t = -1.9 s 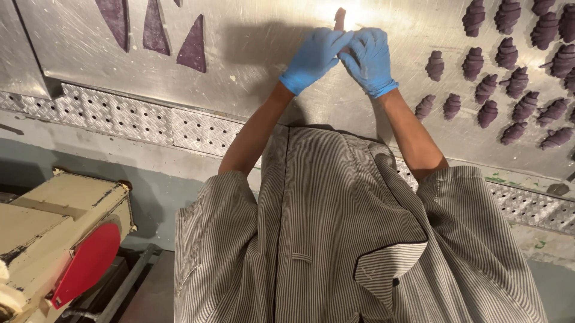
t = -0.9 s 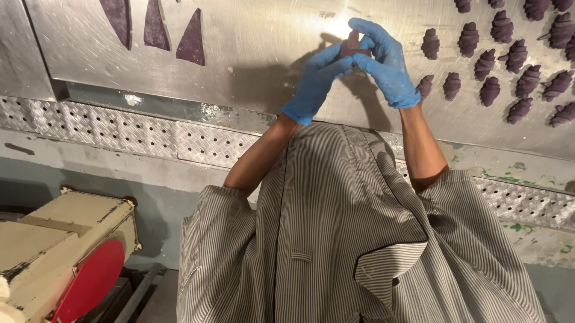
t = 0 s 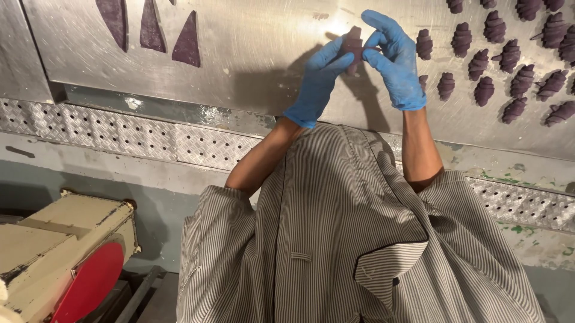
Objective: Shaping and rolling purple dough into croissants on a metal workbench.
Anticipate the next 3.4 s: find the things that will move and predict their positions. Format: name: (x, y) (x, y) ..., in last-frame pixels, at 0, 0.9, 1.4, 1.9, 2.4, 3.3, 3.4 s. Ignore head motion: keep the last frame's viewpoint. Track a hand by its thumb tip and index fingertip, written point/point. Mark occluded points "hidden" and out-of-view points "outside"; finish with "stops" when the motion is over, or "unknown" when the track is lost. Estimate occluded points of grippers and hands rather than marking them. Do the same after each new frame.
purple dough croissant: (352, 48) (364, 49) (411, 29) (422, 12) stops
purple dough piece: hidden hidden outside outside (340, 46) (303, 65) (312, 64)
purple dough piece: hidden hidden hidden outside (341, 48) (369, 0) outside
left hand: (348, 58)/(354, 39) (347, 53)/(358, 36) outside outside (343, 53)/(343, 50) (290, 65)/(294, 54) (302, 67)/(305, 55)
right hand: (364, 56)/(367, 17) (372, 55)/(374, 22) (397, 41)/(414, 39) (343, 41)/(363, 16) (351, 54)/(346, 54) unknown

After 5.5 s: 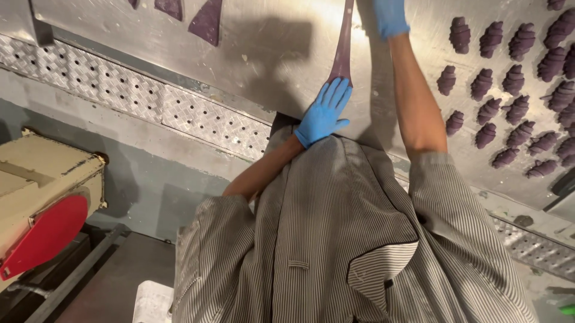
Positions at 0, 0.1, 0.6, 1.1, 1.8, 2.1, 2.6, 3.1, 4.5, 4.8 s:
purple dough piece: (342, 56) (341, 58) (338, 61) (340, 63) (342, 63) (343, 63) (345, 59) (346, 56) (345, 46) (347, 42)
left hand: (350, 124)/(347, 86) (342, 128)/(345, 91) (314, 91)/(318, 83) (317, 84)/(320, 82) (323, 92)/(326, 80) (332, 90)/(324, 86) (338, 78)/(333, 66) (331, 79)/(336, 71) (341, 64)/(341, 46) (346, 64)/(350, 39)

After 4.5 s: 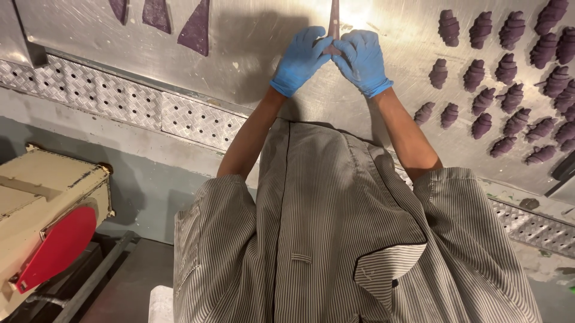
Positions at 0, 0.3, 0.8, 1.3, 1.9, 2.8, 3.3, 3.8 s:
purple dough piece: (333, 38) (334, 33) (342, 36) (361, 44) (378, 47) (384, 42) (405, 59) (415, 70)
left hand: (331, 56)/(329, 38) (335, 55)/(337, 30) (334, 34)/(345, 36) (357, 54)/(365, 34) (371, 55)/(379, 33) (372, 50)/(384, 37) (386, 55)/(389, 52) outside
right hand: (332, 58)/(336, 38) (333, 56)/(337, 37) (343, 44)/(352, 3) (370, 55)/(376, 15) (388, 58)/(395, 16) (393, 56)/(403, 16) (412, 63)/(398, 55) (395, 71)/(418, 73)

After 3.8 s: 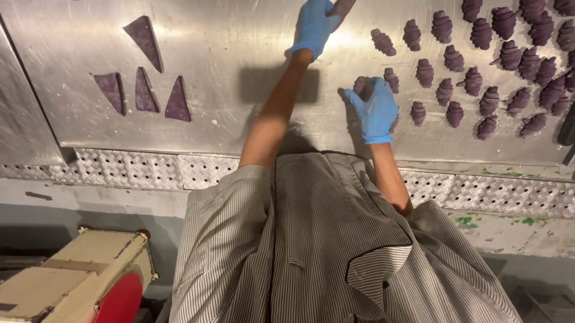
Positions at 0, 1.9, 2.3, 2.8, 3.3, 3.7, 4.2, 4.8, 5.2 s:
purple dough piece: (361, 86) (323, 91) stops
purple dough piece: (342, 9) (286, 87) (280, 91) (283, 91) (279, 94) (282, 92) (280, 86) stops
left hand: (334, 13)/(328, 13) (314, 143)/(305, 112) (277, 120)/(276, 109) (279, 109)/(280, 107) (277, 114)/(273, 106) (290, 117)/(284, 108) (289, 107)/(279, 100) (286, 107)/(283, 102) (288, 104)/(280, 94)

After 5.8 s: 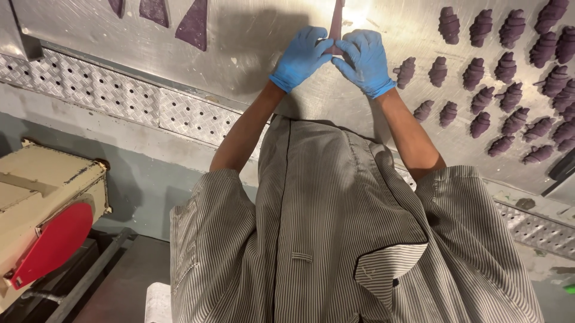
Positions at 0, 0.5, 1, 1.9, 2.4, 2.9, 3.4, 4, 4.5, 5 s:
purple dough piece: (335, 34) (339, 28) (362, 33) (384, 54) (385, 49) (383, 47) (432, 9) (451, 12) stops
purple dough triangle: hidden hidden hidden hidden hidden hidden hidden outside (347, 42) (309, 22)
purple dough triangle: hidden hidden hidden hidden hidden hidden hidden outside (351, 44) (386, 13)
left hand: (331, 57)/(330, 40) (344, 40)/(346, 22) (349, 40)/(357, 27) (371, 57)/(379, 51) (368, 54)/(376, 42) (364, 45)/(373, 25) unknown
right hand: (334, 60)/(339, 40) (333, 48)/(351, 13) (358, 44)/(364, 3) (385, 54)/(395, 12) (384, 53)/(395, 12) (381, 52)/(380, 21) (416, 17)/(431, 23) (351, 41)/(342, 34) (353, 54)/(349, 45) (404, 23)/(395, 14)

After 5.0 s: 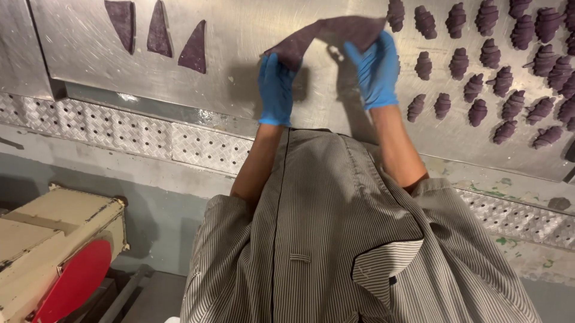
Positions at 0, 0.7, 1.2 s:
purple dough triangle: (292, 47) (305, 72) (320, 79)
purple dough triangle: (356, 30) (343, 20) (343, 20)
left hand: (275, 57)/(282, 52) (310, 85)/(299, 65) (323, 122)/(311, 103)
right hand: (374, 36)/(366, 30) (328, 61)/(316, 74) (320, 64)/(313, 65)

